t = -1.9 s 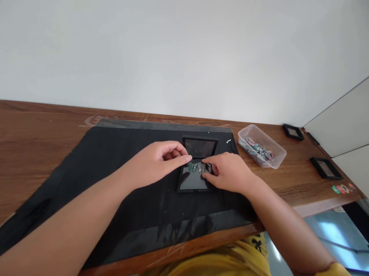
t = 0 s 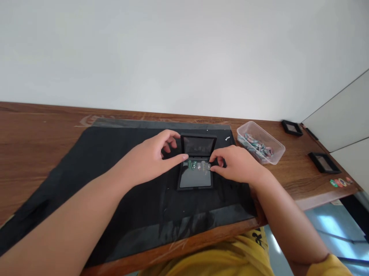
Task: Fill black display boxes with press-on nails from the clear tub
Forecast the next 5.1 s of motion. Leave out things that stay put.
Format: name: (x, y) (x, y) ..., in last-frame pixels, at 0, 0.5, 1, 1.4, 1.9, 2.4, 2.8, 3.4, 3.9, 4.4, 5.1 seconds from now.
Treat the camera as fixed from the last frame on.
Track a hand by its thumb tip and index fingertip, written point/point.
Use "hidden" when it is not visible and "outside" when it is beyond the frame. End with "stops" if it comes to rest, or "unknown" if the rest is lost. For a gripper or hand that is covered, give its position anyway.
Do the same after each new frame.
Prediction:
left hand: (187, 154)/(178, 140) (192, 153)/(190, 146) (189, 149)/(186, 148) (189, 150)/(185, 150) (191, 149)/(186, 151) (190, 150)/(185, 154) (191, 151)/(185, 155) (190, 153)/(185, 156) (189, 154)/(184, 156) (186, 154)/(181, 155) (183, 153)/(178, 154)
right hand: (214, 167)/(210, 164) (211, 168)/(206, 162) (213, 169)/(205, 168) (210, 171)/(208, 170) (208, 163)/(211, 165) (207, 166)/(206, 166) (208, 161)/(206, 164) (206, 166)/(198, 167) (209, 166)/(203, 169) (211, 163)/(205, 166) (202, 169)/(197, 162)

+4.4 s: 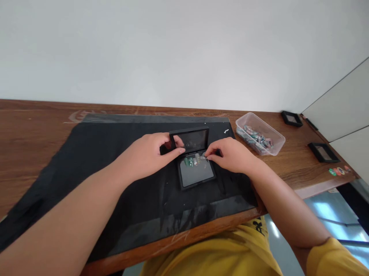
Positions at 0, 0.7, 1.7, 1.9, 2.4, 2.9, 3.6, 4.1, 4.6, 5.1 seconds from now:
clear press-on nail with gold decoration: (198, 158) (198, 159) (202, 168) (204, 167) (204, 159) (197, 165) (199, 164) (210, 162) (218, 162) (219, 170)
right hand: (210, 156)/(205, 159) (202, 163)/(196, 155) (195, 172)/(205, 168) (196, 171)/(205, 165) (197, 155)/(205, 155) (189, 164)/(199, 163) (191, 163)/(201, 162) (203, 154)/(216, 156) (212, 150)/(220, 155) (213, 155)/(219, 161)

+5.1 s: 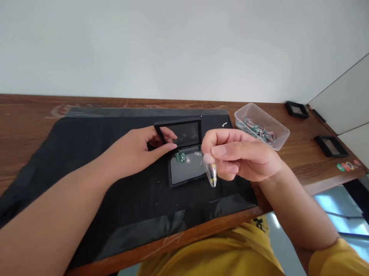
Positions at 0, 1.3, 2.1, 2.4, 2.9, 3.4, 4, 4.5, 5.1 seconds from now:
clear press-on nail with gold decoration: (210, 170) (211, 164) (192, 159) (195, 155) (193, 159) stops
right hand: (200, 152)/(212, 159) (200, 144)/(215, 156) (179, 156)/(195, 155) (187, 150)/(196, 152) (189, 152)/(195, 155) (188, 161)/(191, 155) (195, 161)/(191, 163) (201, 161)/(197, 163) (200, 156)/(197, 156)

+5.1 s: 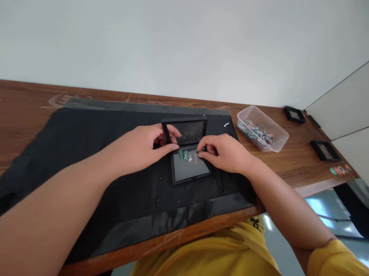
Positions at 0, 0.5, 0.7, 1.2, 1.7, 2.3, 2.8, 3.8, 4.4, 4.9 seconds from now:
left hand: (179, 144)/(178, 139) (182, 142)/(177, 138) (183, 143)/(177, 138) (184, 147)/(179, 137) (186, 155)/(180, 136) (190, 153)/(181, 134) (189, 155)/(179, 138) (179, 132)/(179, 139) (178, 129)/(183, 132) (180, 133)/(177, 129)
right hand: (202, 154)/(199, 154) (202, 156)/(203, 154) (199, 155)/(202, 155) (202, 147)/(208, 155) (205, 156)/(206, 155) (194, 164)/(190, 157) (191, 164)/(187, 158) (277, 112)/(275, 103) (252, 130)/(248, 125) (260, 114)/(257, 112)

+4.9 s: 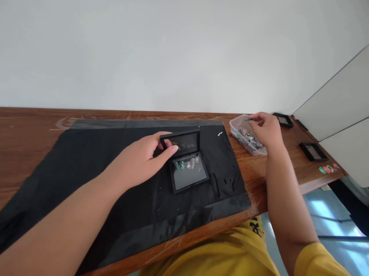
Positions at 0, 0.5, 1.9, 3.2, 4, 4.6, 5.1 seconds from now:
teal press-on nail with pale base: (248, 120) (197, 150) (194, 151) (196, 174) (197, 177) stops
dark green press-on nail: hidden hidden (185, 153) (183, 173) (184, 173) (184, 173) hidden
left hand: (176, 145)/(173, 141) (177, 147)/(174, 140) (180, 152)/(180, 146) (181, 177)/(182, 179) (186, 173)/(186, 173) (186, 179)/(184, 186) unknown
right hand: (250, 122)/(247, 120) (198, 148)/(194, 151) (188, 152)/(188, 153) (200, 169)/(197, 175) (198, 170)/(196, 173) (198, 168)/(194, 171) (194, 165)/(185, 172)

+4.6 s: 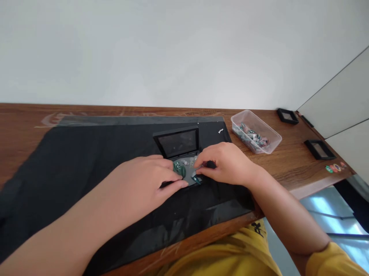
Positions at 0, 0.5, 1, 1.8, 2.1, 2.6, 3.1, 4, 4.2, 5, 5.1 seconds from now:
dark green press-on nail: (183, 173) hidden hidden (173, 170) (173, 173) (177, 186) (183, 182) (182, 180) (182, 180) (180, 186) (180, 186)
right hand: (197, 168)/(194, 171) (193, 165)/(184, 172) (189, 170)/(180, 179) (202, 166)/(199, 170) (203, 165)/(199, 170) (202, 165)/(199, 168) (209, 161)/(206, 158) (197, 176)/(193, 179) (198, 175)/(191, 172) (195, 180)/(194, 184) (195, 180)/(193, 184)

